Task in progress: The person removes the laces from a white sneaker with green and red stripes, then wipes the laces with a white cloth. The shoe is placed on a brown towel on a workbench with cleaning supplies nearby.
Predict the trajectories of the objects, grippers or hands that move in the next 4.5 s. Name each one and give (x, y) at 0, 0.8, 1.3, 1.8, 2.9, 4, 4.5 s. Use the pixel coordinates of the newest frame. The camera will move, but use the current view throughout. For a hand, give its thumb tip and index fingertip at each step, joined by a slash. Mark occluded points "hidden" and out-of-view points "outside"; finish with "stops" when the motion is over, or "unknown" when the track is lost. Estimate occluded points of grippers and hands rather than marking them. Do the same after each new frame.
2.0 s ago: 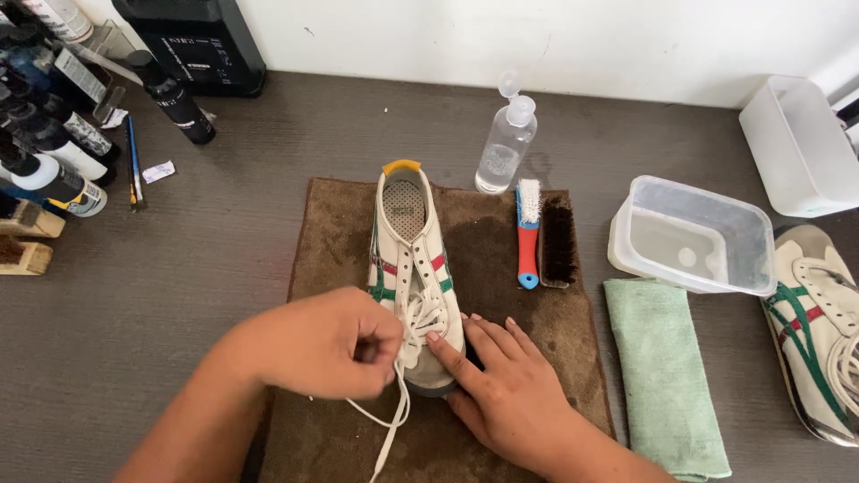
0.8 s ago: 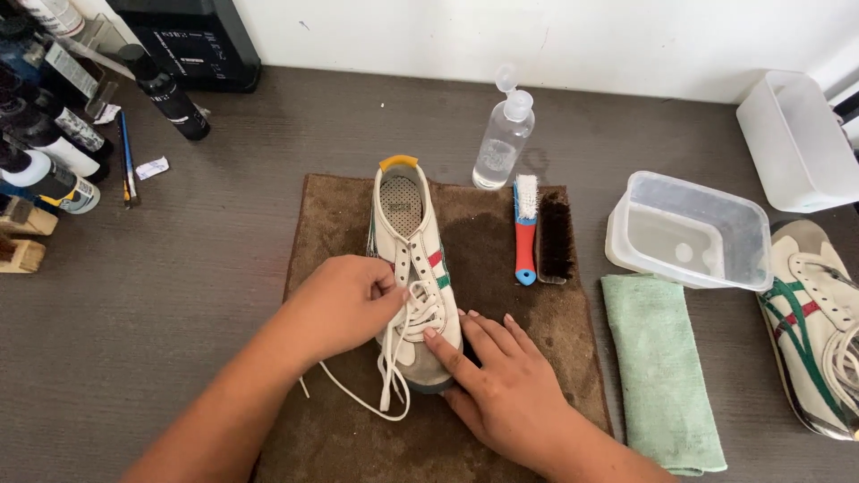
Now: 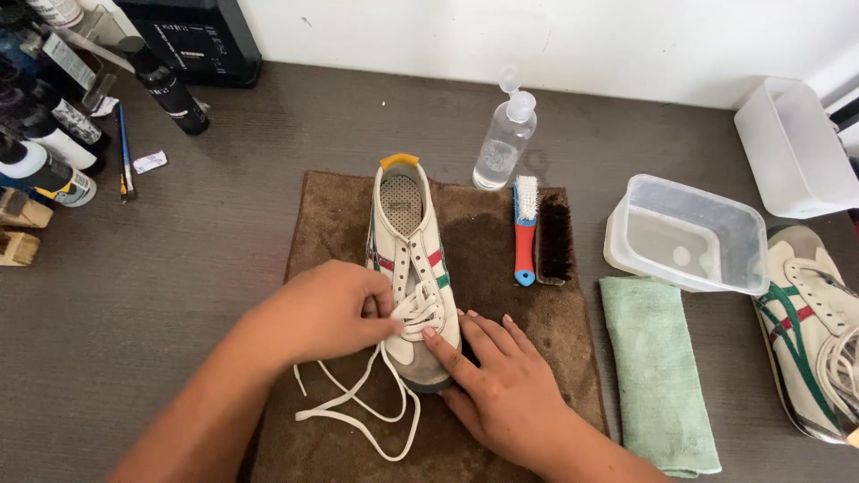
white shoelace: (389, 356) (402, 344) (401, 336) (407, 356) (412, 373) (398, 391) (397, 394)
left hand: (398, 329)/(379, 329) (424, 284)/(409, 277) (406, 301)/(386, 317) (437, 304)/(410, 313) (435, 293)/(411, 303) (429, 335)/(418, 343) (437, 312)/(425, 322)

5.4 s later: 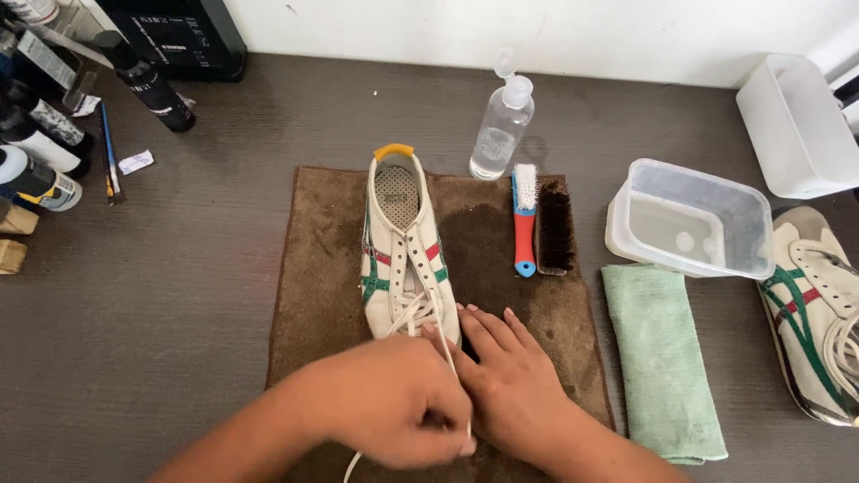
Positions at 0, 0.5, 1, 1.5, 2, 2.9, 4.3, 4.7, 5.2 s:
white shoelace: (429, 335) (419, 385) (418, 356) (407, 369) (408, 369) (408, 372) (408, 353) (408, 345) (406, 361)
left hand: (467, 446)/(425, 439) (436, 292)/(409, 316) outside/(412, 481) (399, 306)/(409, 303) (405, 299)/(385, 302) (401, 315)/(406, 312) (385, 332)/(402, 353) (395, 301)/(379, 310) (370, 421)/(349, 415)

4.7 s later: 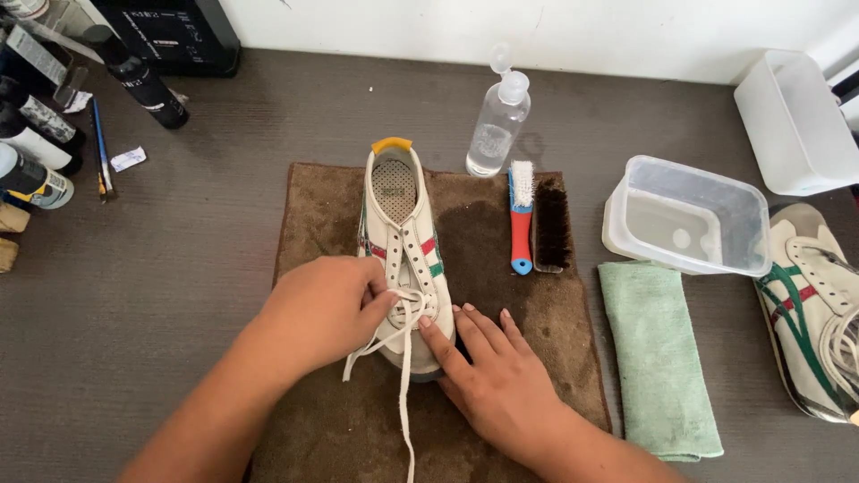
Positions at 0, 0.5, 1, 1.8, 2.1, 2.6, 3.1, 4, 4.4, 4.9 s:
white shoelace: (404, 342) (402, 357) (415, 358) (415, 372) (411, 380) (413, 392) (412, 395) (409, 396) (409, 383) (408, 429)
left hand: (391, 298)/(376, 306) (365, 418)/(345, 412) outside (374, 343)/(359, 360) (429, 310)/(403, 305) (430, 301)/(412, 311) (441, 310)/(410, 317) (428, 302)/(403, 321) (434, 314)/(407, 343) (433, 403)/(433, 418)
right hand: (441, 374)/(425, 324) (440, 373)/(426, 322) (442, 374)/(428, 323) (442, 373)/(427, 321) (442, 373)/(428, 321) (447, 372)/(431, 325) (442, 373)/(431, 324) (444, 376)/(430, 328) (442, 377)/(432, 326) (453, 375)/(442, 336)

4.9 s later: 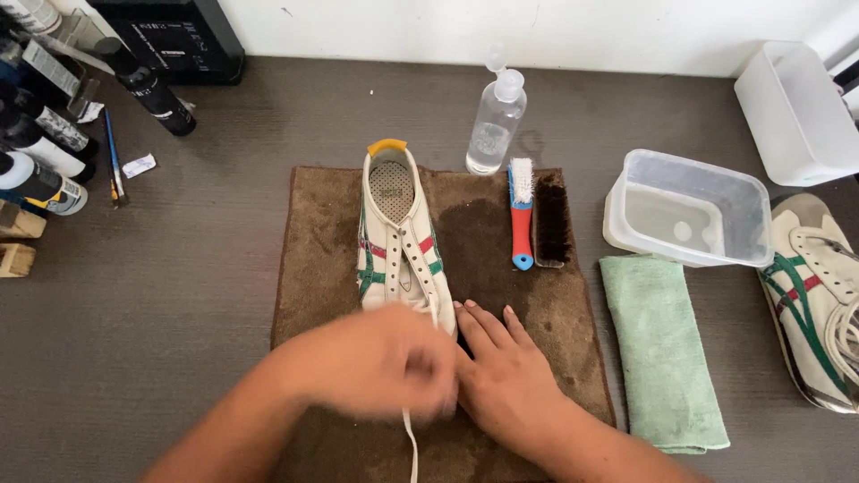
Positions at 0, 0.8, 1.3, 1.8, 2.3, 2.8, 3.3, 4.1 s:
white shoelace: (409, 419) (416, 426) (419, 405) (409, 384) (405, 386) (407, 381) stops
left hand: (434, 394)/(434, 408) (449, 326)/(429, 335) (463, 310)/(468, 319) (396, 304)/(390, 319) (414, 289)/(404, 275) (411, 327)/(404, 317) (387, 304)/(390, 296) (406, 312)/(395, 298)

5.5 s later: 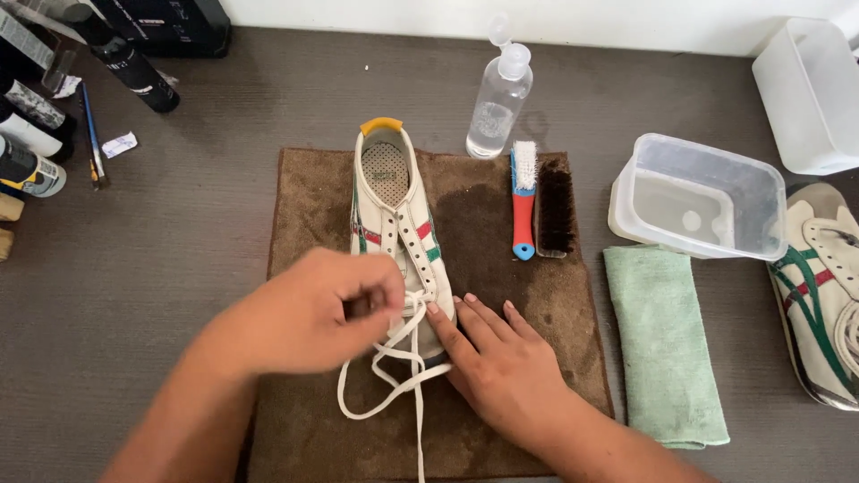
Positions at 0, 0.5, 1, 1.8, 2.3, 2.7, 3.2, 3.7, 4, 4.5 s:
white shoelace: (404, 358) (402, 356) (394, 391) (404, 355) (420, 366) (415, 360) (410, 353) (414, 357) (409, 355) (392, 366)
left hand: (392, 318)/(391, 325) (400, 298)/(360, 309) (418, 347)/(405, 356) (377, 304)/(390, 294) (423, 357)/(403, 358) unknown

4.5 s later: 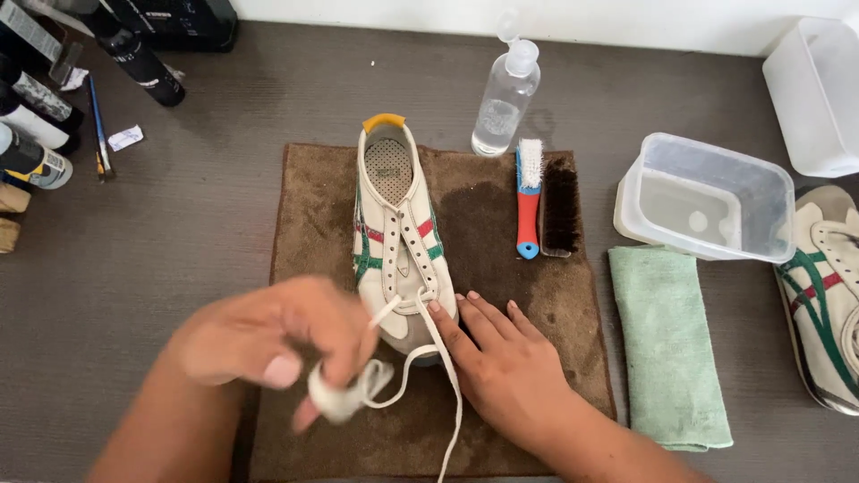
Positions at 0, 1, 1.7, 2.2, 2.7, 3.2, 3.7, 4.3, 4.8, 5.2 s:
white sneaker with green and red stripes: (400, 239) (400, 239) (400, 239) (400, 239) (400, 239) (400, 239) (400, 239) (382, 253) stops
white shoelace: (389, 362) (423, 355) (431, 371) (431, 401) (427, 383) (534, 425) (506, 400) (555, 354) (450, 355) (441, 352)
left hand: (325, 365)/(338, 403) (425, 304)/(411, 298) (431, 341)/(411, 353) (448, 363)/(429, 360) outside (534, 402)/(516, 417) (521, 438)/(539, 317) (481, 349)/(472, 327) (450, 374)/(445, 288) (439, 382)/(445, 287)
right hand: (450, 352)/(434, 306) (442, 352)/(437, 311) (447, 357)/(438, 311) (454, 358)/(447, 318) (450, 361)/(435, 310) (615, 397)/(550, 309) (584, 348)/(562, 375) outside/(853, 420) (466, 342)/(480, 327) (451, 344)/(477, 323)

